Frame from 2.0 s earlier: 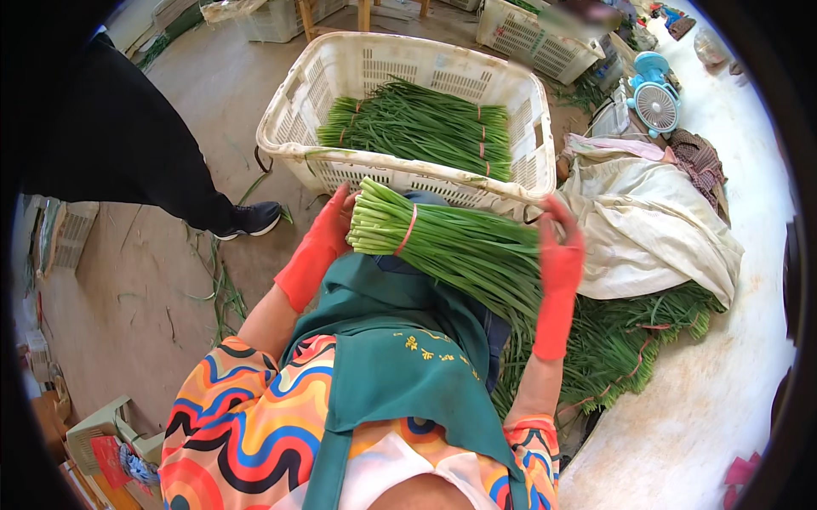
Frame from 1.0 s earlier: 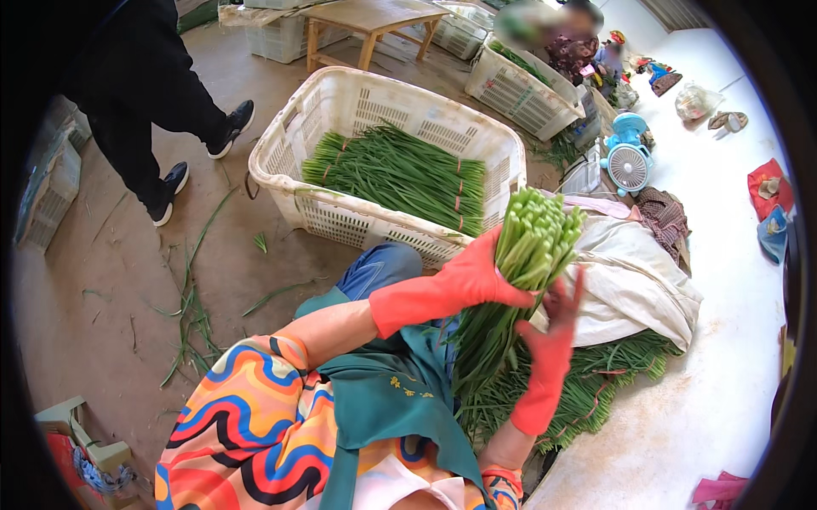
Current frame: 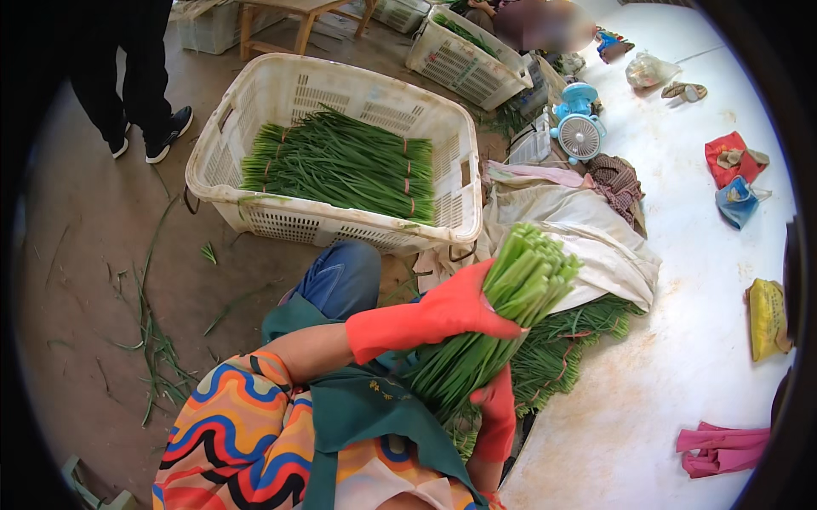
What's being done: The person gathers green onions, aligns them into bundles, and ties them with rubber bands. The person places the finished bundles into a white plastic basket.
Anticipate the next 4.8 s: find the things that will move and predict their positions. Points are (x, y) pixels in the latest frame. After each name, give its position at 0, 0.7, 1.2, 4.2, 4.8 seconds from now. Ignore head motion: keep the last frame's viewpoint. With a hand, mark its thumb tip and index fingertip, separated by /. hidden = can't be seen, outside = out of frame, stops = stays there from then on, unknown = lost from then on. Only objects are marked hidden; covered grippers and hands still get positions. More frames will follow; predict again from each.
tied bundle of green onions: (485, 329) (538, 209) (397, 121) hidden hidden
left hand: (523, 334)/(524, 275) (219, 168)/(203, 139) (190, 188)/(176, 171) (582, 301)/(604, 248) (464, 374)/(486, 356)
right hand: (472, 399)/(490, 332) (536, 236)/(568, 183) (396, 133)/(391, 96) (629, 473)/(641, 464) (534, 359)/(535, 378)

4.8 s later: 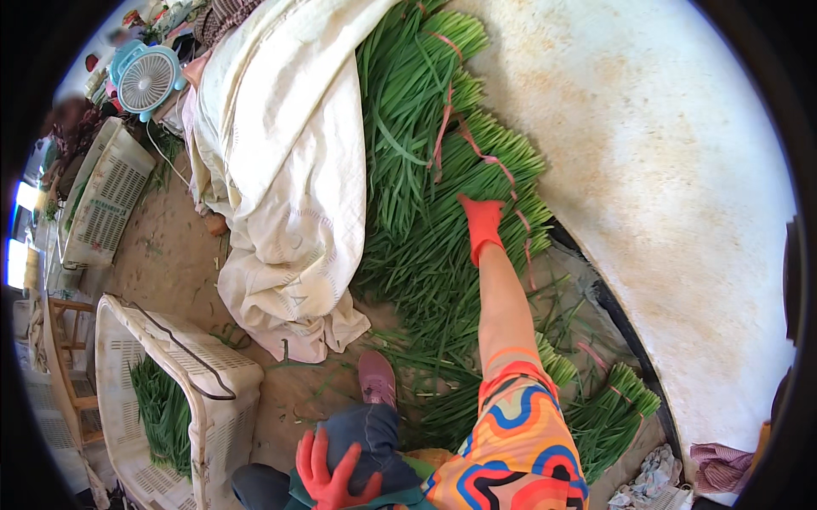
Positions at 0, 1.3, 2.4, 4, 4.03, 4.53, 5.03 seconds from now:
tied bundle of green onions: (470, 240) outside outside outside outside outside (287, 503)
left hand: (371, 475)/(354, 448) outside outside outside outside outside outside/(221, 477)
right hand: (470, 200)/(504, 204) outside (321, 495)/(272, 502) outside outside outside outside

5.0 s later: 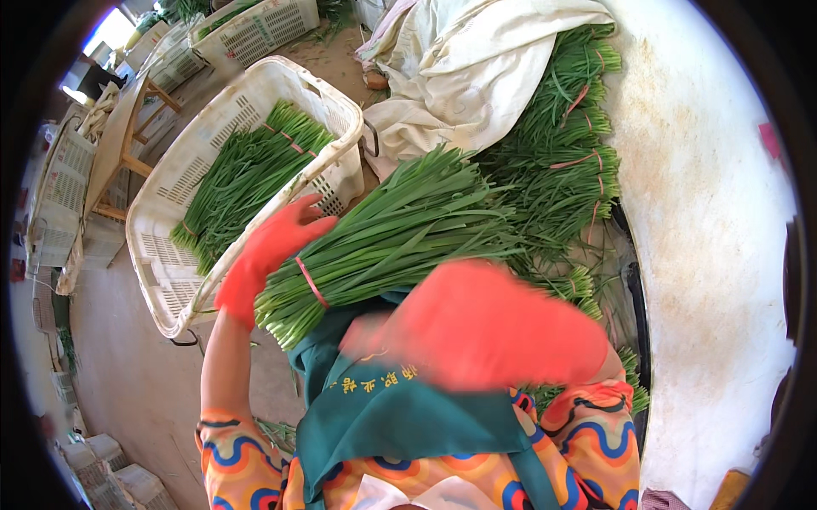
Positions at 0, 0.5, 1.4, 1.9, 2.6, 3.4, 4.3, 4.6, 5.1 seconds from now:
tied bundle of green onions: (380, 245) (370, 265) (370, 264) (372, 255) (380, 258) (382, 269) (387, 252) (384, 257) (391, 255)
left hand: (330, 221)/(318, 202) (333, 283)/(322, 285) (347, 235)/(345, 226) (349, 233)/(349, 223) (365, 240)/(355, 225) (372, 245)/(357, 229) (360, 240)/(353, 230) (354, 234)/(349, 225) (365, 240)/(354, 222)
right hand: (409, 356)/(391, 334) (393, 333)/(378, 324) (451, 199)/(456, 190) (455, 197)/(456, 197) (472, 163)/(468, 157) (355, 205)/(376, 187) (453, 139)/(451, 147) (466, 189)/(470, 181) (483, 201)/(487, 198)

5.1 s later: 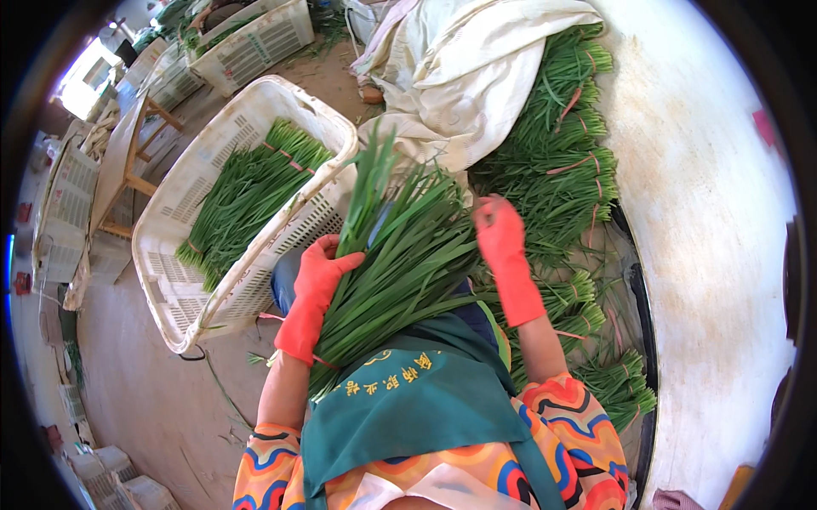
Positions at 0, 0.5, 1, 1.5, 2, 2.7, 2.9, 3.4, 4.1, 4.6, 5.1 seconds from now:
tied bundle of green onions: (387, 270) (384, 280) (385, 287) (382, 272) (379, 265) (382, 268) (381, 268) (379, 272) (382, 288) (387, 285) (388, 284)
left hand: (360, 256)/(350, 239) (372, 261)/(359, 238) (362, 255)/(350, 232) (351, 247)/(347, 231) (351, 244)/(349, 231) (349, 244)/(348, 232) (347, 244)/(346, 231) (346, 242)/(347, 235) (380, 235)/(378, 241) stops
right hand: (476, 211)/(480, 208) (382, 170)/(396, 157) (356, 234)/(356, 227) (463, 160)/(464, 157) (469, 194)/(467, 196) (457, 218)/(459, 223) (446, 222)/(450, 223) (512, 207)/(517, 189) (353, 217)/(363, 218) stops

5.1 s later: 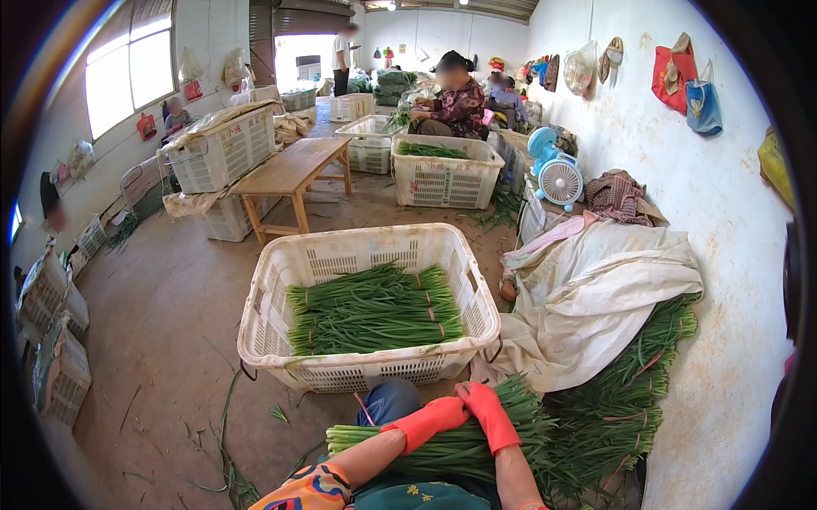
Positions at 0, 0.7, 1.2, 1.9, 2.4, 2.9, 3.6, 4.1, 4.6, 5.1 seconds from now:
tied bundle of green onions: (447, 446) (446, 447) (446, 447) (449, 448) (450, 438) (425, 401) (420, 445) (425, 446) (434, 446) (430, 436)
left hand: (471, 411)/(464, 411) (470, 410)/(462, 412) (471, 411)/(465, 412) (416, 451)/(421, 404) (395, 464)/(411, 412) (389, 418)/(417, 416) (397, 441)/(403, 425) (405, 440)/(400, 424) (446, 427)/(432, 407) (432, 402)/(426, 394)
right hand: (457, 386)/(459, 391) (456, 387)/(457, 393) (456, 387)/(457, 394) (504, 406)/(509, 411) (580, 431)/(565, 426) (491, 404)/(476, 389) (495, 422)/(492, 412) (534, 394)/(531, 394) (508, 427)/(506, 432) (543, 407)/(546, 392)

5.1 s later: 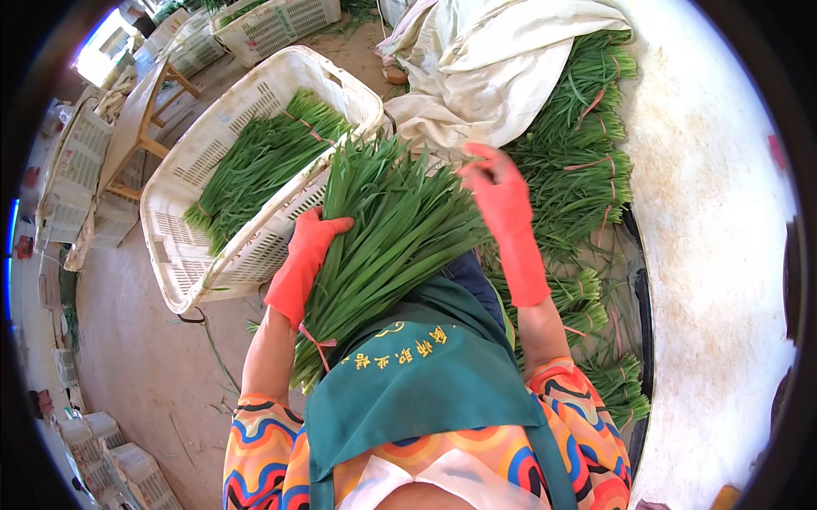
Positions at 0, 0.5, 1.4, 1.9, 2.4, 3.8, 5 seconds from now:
tied bundle of green onions: (370, 258) (375, 254) (368, 260) (361, 263) (358, 264) (374, 253) (351, 253)
left hand: (348, 221)/(341, 216) (358, 216)/(349, 209) (342, 205)/(343, 202) (341, 204)/(339, 203) (337, 203)/(338, 205) (340, 206)/(344, 206) (329, 216)/(322, 197)
right hand: (472, 167)/(468, 148) (388, 184)/(391, 187) (386, 193)/(392, 185) (372, 251)/(373, 247) (377, 242)/(375, 245) (507, 146)/(505, 145) (367, 273)/(375, 266)

